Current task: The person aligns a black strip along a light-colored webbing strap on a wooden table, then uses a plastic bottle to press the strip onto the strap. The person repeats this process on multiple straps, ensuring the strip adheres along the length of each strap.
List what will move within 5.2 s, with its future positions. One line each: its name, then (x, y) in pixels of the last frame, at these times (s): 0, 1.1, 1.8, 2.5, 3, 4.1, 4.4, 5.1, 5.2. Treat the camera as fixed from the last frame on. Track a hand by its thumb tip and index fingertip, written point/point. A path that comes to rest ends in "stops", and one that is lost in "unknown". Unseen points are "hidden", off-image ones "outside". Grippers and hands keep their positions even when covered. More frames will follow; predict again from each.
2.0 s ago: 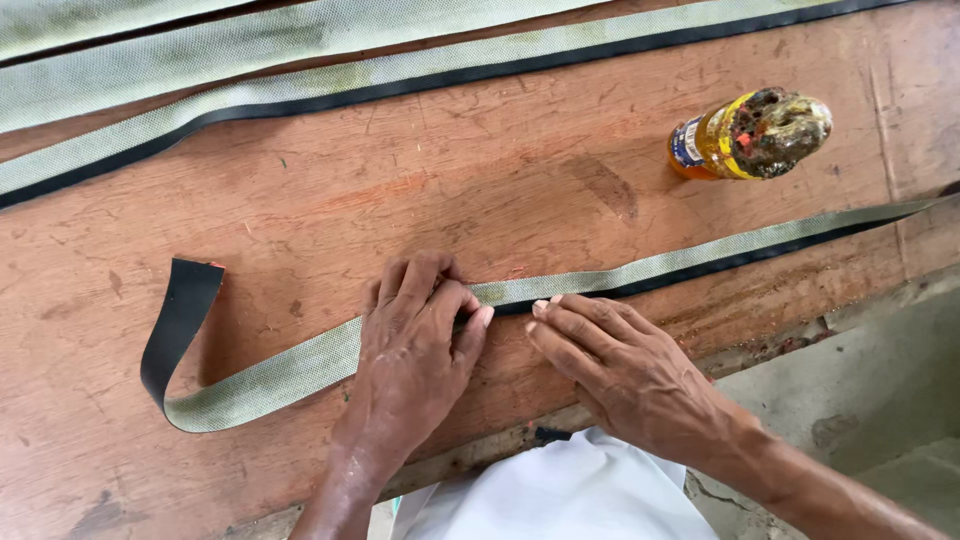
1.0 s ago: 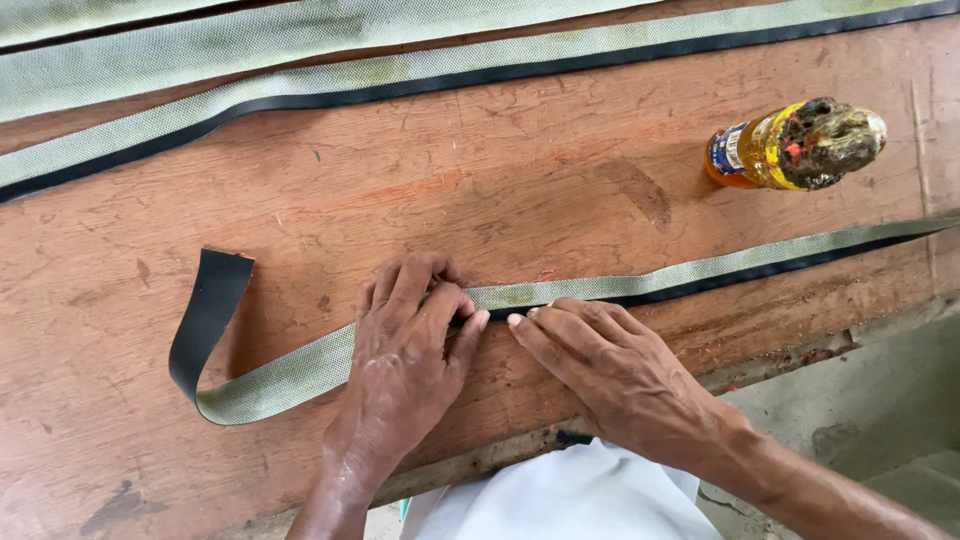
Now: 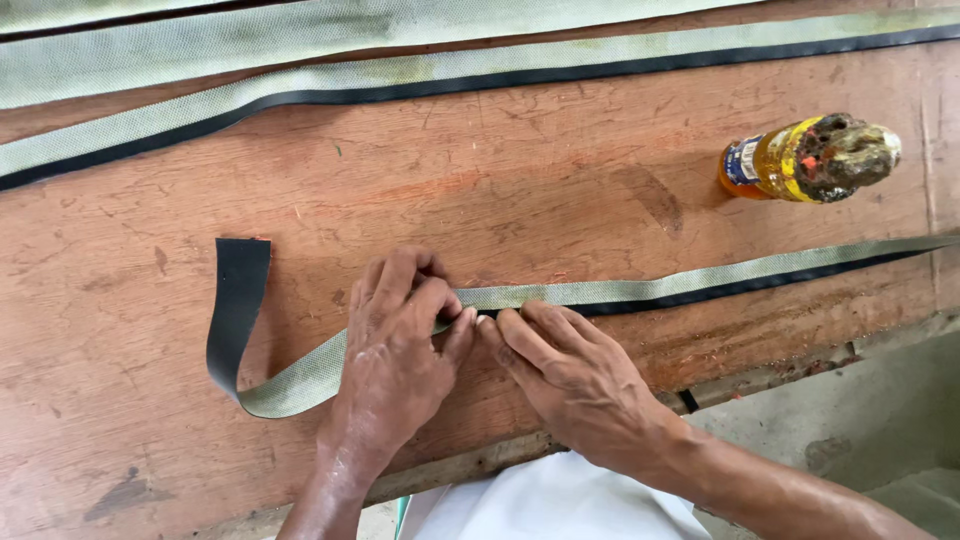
pale webbing strap with black folded edge and orange tip: (567, 295) (752, 262) (752, 258) (760, 258) (742, 264) (704, 265) stops
left hand: (471, 319)/(448, 314) (677, 305)/(674, 287) (634, 297)/(620, 292) (616, 306)/(598, 297) (604, 309)/(584, 304) (559, 312)/(535, 311) (532, 321)/(514, 313) (528, 319)/(509, 318) (524, 319)/(505, 318)
right hand: (525, 372)/(488, 316) outside (696, 348)/(679, 295) (680, 375)/(667, 344) (665, 369)/(636, 312) (617, 396)/(602, 352) (617, 382)/(589, 341) (635, 351)/(585, 312) (685, 337)/(655, 294)

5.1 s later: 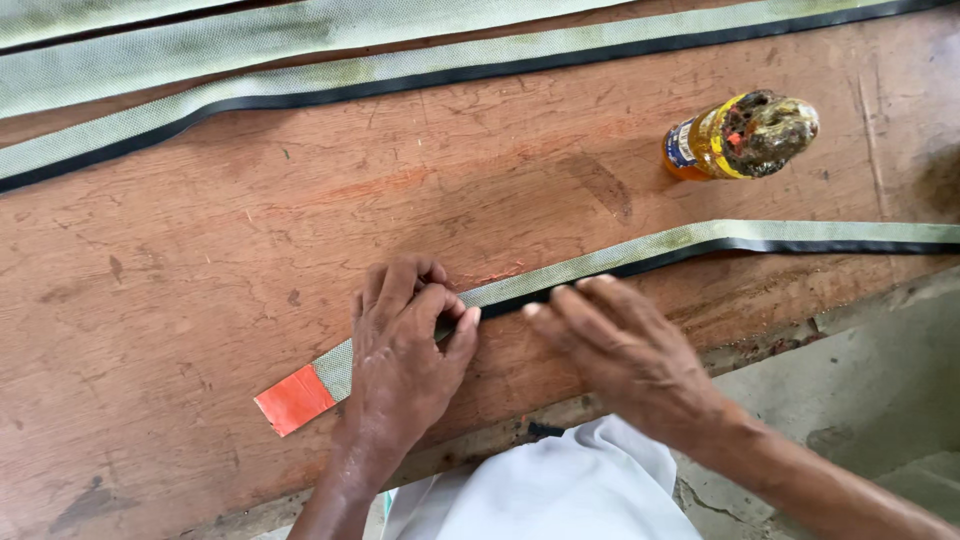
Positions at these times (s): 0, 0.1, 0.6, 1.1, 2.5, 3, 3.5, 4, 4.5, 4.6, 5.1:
pale webbing strap with black folded edge and orange tip: (638, 252) (639, 250) (736, 250) (767, 250) (740, 252) (748, 249) (728, 259) (728, 258) (713, 265) (713, 265) (758, 255)
left hand: (475, 318)/(455, 318) (471, 318)/(452, 318) (626, 297)/(607, 293) (610, 303)/(598, 294) (555, 301)/(535, 302) (539, 309)/(509, 305) (520, 308)/(494, 306) (513, 320)/(488, 311) (489, 312)/(473, 309) (490, 313)/(474, 310) (547, 304)/(532, 304)
right hand: (591, 341)/(536, 305) (639, 323)/(605, 282) outside/(958, 216) (671, 352)/(652, 301) (627, 360)/(605, 301) (593, 372)/(602, 346) (587, 375)/(569, 309) (554, 386)/(560, 351) (551, 382)/(529, 321) (553, 379)/(529, 320) (576, 375)/(591, 357)

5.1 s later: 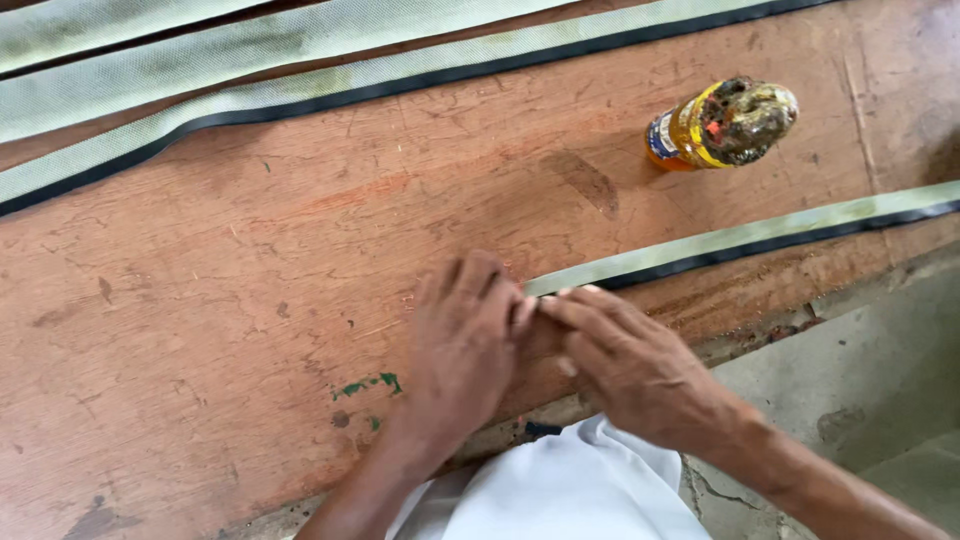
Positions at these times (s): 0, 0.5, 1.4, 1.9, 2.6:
pale webbing strap with black folded edge and orange tip: (735, 240) (745, 234) (727, 245) (718, 245) (706, 245)
left hand: (529, 300)/(514, 300) (542, 326)/(527, 302) (507, 314)/(486, 310) (493, 315)/(477, 315) (490, 318)/(472, 316)
right hand: (562, 369)/(577, 351) (641, 331)/(630, 301) (569, 381)/(554, 355) (553, 374)/(523, 317) (554, 382)/(516, 319)

